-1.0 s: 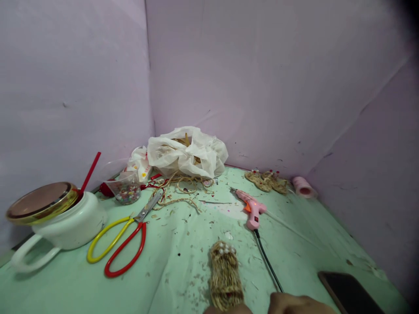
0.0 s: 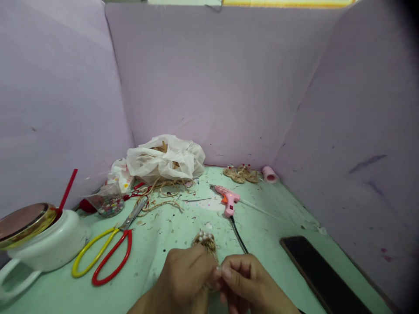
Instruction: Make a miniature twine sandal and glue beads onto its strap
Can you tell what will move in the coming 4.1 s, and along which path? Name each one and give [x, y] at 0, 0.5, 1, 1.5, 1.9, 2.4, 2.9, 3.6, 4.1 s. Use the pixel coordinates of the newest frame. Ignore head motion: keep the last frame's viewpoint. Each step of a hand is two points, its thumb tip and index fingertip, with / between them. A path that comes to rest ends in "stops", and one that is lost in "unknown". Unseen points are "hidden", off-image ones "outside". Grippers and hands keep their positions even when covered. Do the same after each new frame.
left hand: [211, 270]/[211, 289] [218, 280]/[214, 293] [220, 275]/[221, 293] [223, 252]/[212, 276] [218, 247]/[211, 272] [221, 262]/[211, 280] unknown
right hand: [219, 266]/[217, 288] [218, 268]/[232, 293] [216, 275]/[231, 293] [222, 274]/[227, 293] [221, 271]/[214, 264] unknown

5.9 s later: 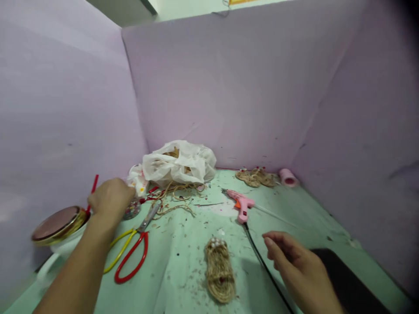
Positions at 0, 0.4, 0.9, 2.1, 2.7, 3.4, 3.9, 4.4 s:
miniature twine sandal with white beads: [220, 270] [220, 270] [221, 266] [218, 266] [227, 284] [224, 279] [221, 278] [220, 272]
right hand: [265, 239]/[262, 241] [253, 253]/[249, 257] [234, 284]/[230, 281] [238, 265]/[235, 252] [230, 259]/[223, 252] [229, 259]/[224, 253] [229, 274]/[228, 247] [228, 260]/[229, 252]

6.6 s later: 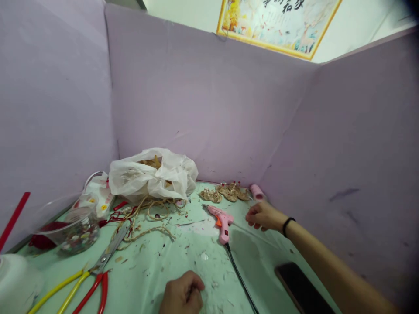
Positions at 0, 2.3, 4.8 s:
pink hot glue gun: [221, 220] [253, 221] [255, 223]
long braided twine strand: [152, 230] [157, 231] [248, 235]
left hand: [198, 294]/[203, 294] [130, 261]/[138, 251] [156, 213]/[154, 204]
right hand: [243, 213]/[244, 217] [227, 215]/[226, 208] [389, 227]/[376, 224]

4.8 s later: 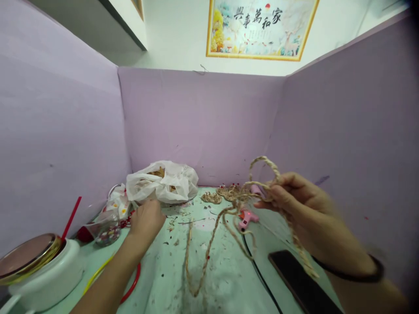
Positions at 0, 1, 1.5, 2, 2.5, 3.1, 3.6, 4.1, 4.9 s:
long braided twine strand: [221, 215] [194, 210] [181, 216] [187, 218] [156, 259] [145, 265] [150, 259] [145, 257] [141, 257]
left hand: [160, 209]/[159, 203] [180, 198]/[180, 194] [209, 275]/[212, 287] [210, 286]/[212, 304] [150, 278]/[160, 247] [206, 287]/[204, 305] [209, 288]/[199, 305] [205, 286]/[200, 305] [200, 277]/[201, 290]
right hand: [268, 188]/[272, 190] [221, 220]/[223, 224] [204, 252]/[207, 270] [215, 267]/[217, 280] [217, 263]/[219, 266] [211, 276]/[211, 276] [213, 275]/[213, 279] [211, 271]/[210, 280] [239, 207]/[240, 206]

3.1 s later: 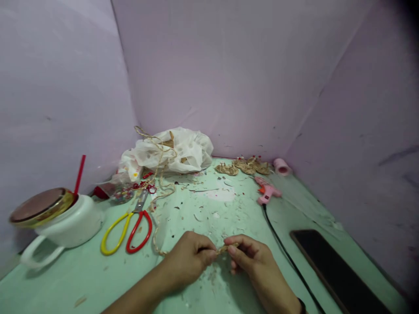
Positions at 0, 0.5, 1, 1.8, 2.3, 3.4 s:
pink hot glue gun: [267, 190] [267, 190] [267, 190] [265, 189] hidden [253, 232]
long braided twine strand: [155, 225] [161, 220] [156, 217] [153, 217] [151, 215] [155, 219]
left hand: [219, 254]/[216, 269] [222, 254]/[211, 268] [217, 252]/[212, 267] [213, 243]/[213, 255] [204, 242]/[207, 251] [210, 258]/[209, 268]
right hand: [226, 246]/[225, 245] [228, 245]/[227, 247] [226, 241]/[223, 246] [263, 180]/[263, 179] unknown

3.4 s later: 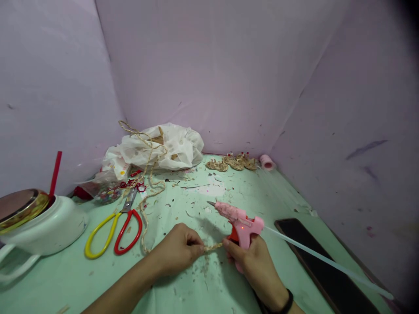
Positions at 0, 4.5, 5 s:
long braided twine strand: [143, 218] [154, 222] [154, 222]

